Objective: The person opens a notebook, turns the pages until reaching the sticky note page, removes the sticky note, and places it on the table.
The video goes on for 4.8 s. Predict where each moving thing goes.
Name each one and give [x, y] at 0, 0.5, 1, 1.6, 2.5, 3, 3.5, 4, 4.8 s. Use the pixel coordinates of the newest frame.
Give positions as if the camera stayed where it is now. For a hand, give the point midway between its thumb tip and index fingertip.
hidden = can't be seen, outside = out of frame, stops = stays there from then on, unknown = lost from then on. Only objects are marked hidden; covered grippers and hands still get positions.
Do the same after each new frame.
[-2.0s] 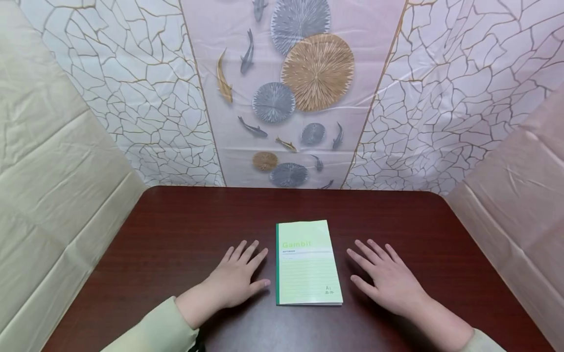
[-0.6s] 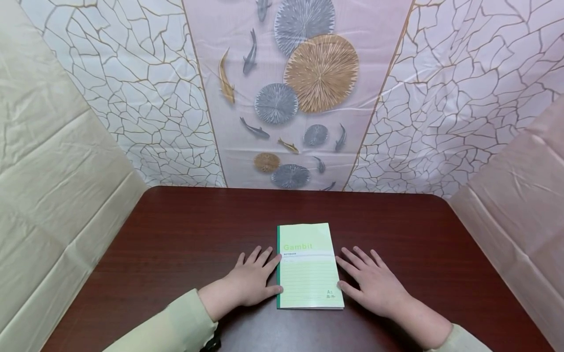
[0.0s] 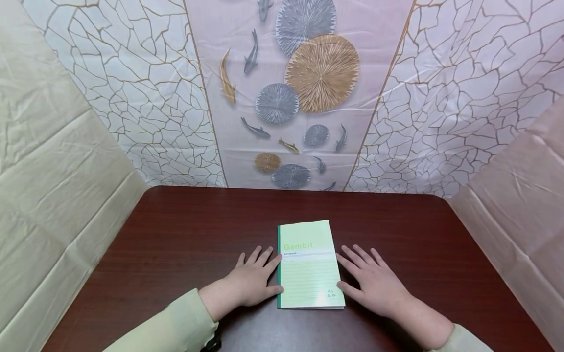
light green notebook: [309, 265] [309, 264] [309, 263] [309, 265] [310, 266] [307, 266] [298, 266] [287, 265] [278, 266]
right hand: [341, 267] [341, 264] [337, 254] [329, 248] [322, 254] [324, 264] [330, 273] [330, 276] unknown

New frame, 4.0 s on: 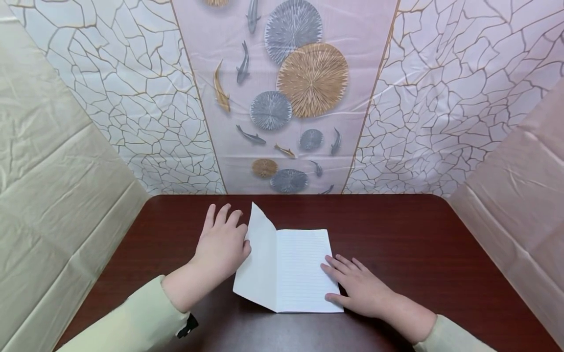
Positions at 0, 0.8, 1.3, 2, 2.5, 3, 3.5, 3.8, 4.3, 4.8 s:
left hand: [249, 238] [229, 254] [230, 261] [236, 259] [270, 272] [291, 283] stops

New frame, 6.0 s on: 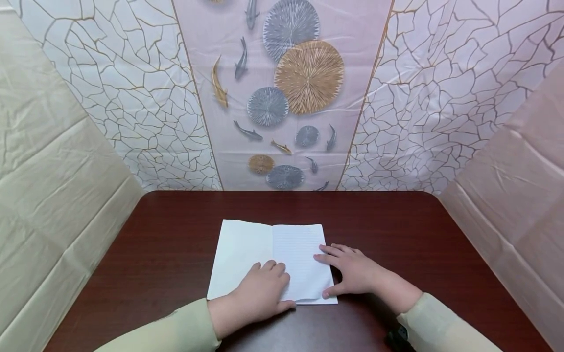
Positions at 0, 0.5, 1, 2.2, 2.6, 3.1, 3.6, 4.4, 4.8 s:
left hand: [294, 292] [303, 293] [303, 287] [299, 278] [292, 261] [266, 258] [244, 261] [220, 280] [218, 287]

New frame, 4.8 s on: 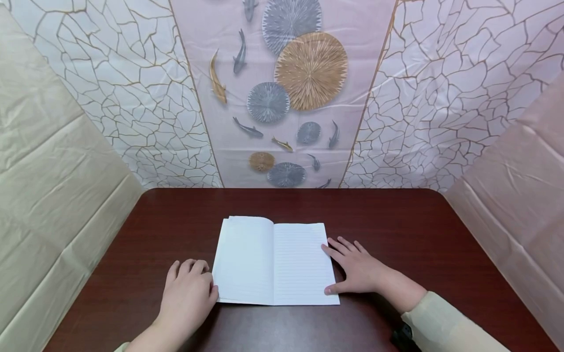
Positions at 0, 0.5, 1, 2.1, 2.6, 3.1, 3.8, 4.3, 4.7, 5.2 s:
left hand: [218, 288] [218, 295] [218, 296] [265, 269] [285, 271] unknown

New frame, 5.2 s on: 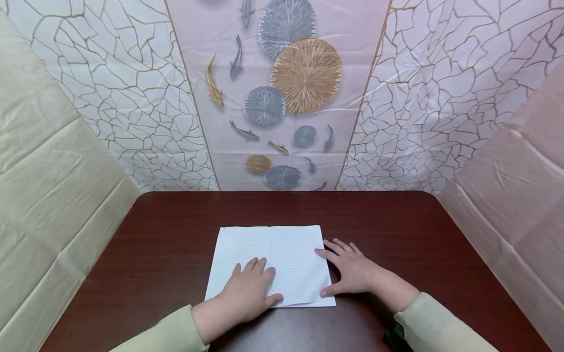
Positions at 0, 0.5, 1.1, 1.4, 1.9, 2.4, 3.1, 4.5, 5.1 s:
left hand: [283, 282] [291, 295] [298, 296] [297, 294] [297, 292] [295, 290] [291, 278] [240, 262] [222, 277]

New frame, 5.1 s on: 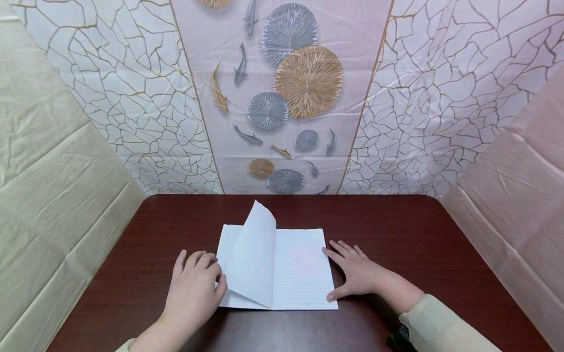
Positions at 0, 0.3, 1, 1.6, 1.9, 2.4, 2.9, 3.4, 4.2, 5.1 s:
left hand: [225, 278] [220, 284] [216, 297] [217, 302] [217, 301] [226, 291] [254, 282] [281, 277] unknown

